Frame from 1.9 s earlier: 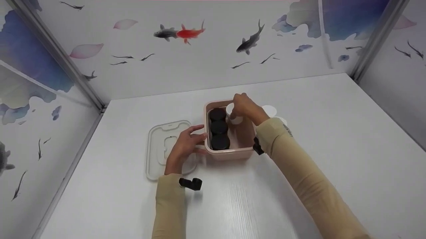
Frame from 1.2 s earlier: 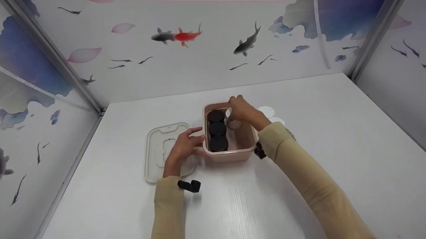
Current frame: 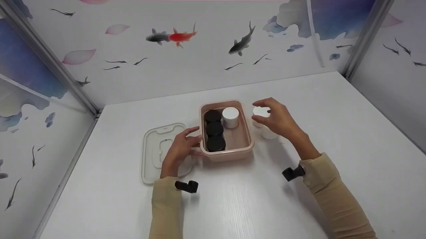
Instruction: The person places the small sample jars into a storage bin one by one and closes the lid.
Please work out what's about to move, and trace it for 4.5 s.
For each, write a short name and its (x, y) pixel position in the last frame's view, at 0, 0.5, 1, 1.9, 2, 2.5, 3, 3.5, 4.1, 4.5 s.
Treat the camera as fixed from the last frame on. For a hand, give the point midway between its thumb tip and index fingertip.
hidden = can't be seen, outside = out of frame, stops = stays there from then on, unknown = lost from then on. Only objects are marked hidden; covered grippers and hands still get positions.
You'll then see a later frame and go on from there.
small white jar: (270, 131) (270, 131) (269, 128) (267, 124) (266, 123) (256, 113) (247, 116) (237, 120) (233, 121) (231, 124)
right hand: (256, 112) (269, 117) (272, 125) (269, 123) (268, 121) (259, 112) (250, 113) (238, 117) (233, 118) (231, 121)

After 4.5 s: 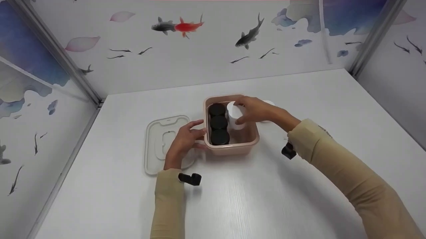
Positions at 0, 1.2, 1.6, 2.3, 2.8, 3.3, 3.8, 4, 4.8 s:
right hand: (236, 115) (238, 122) (240, 118) (250, 110) (265, 101) (270, 104) (269, 109) (268, 109) (265, 98)

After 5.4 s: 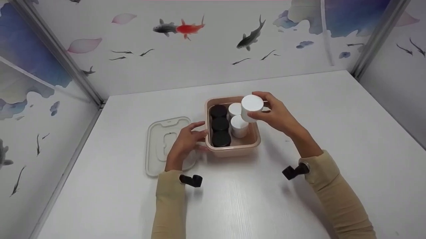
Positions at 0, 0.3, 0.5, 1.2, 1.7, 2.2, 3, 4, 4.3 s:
small white jar: (252, 108) (243, 116) (240, 123) (240, 132) (241, 136) stops
left hand: (210, 127) (210, 127) (210, 127) (211, 127) (210, 127) (211, 127) (206, 125) (152, 135) (148, 142)
right hand: (253, 105) (244, 112) (241, 119) (242, 132) (243, 138) (243, 139) (227, 127) (194, 124) (192, 136)

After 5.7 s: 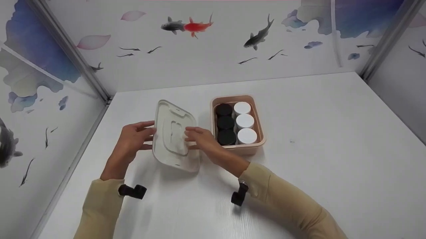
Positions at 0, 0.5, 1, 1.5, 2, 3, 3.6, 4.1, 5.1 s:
white plastic bin lid: (176, 137) (187, 135) (201, 129) (210, 130) (214, 123) (229, 104) (236, 110) (236, 117) hidden
left hand: (160, 126) (175, 124) (192, 118) (207, 119) (202, 119) (203, 100) (213, 104) (215, 111) unknown
right hand: (189, 131) (186, 124) (197, 119) (212, 118) (226, 115) (260, 96) (261, 101) (259, 109) unknown

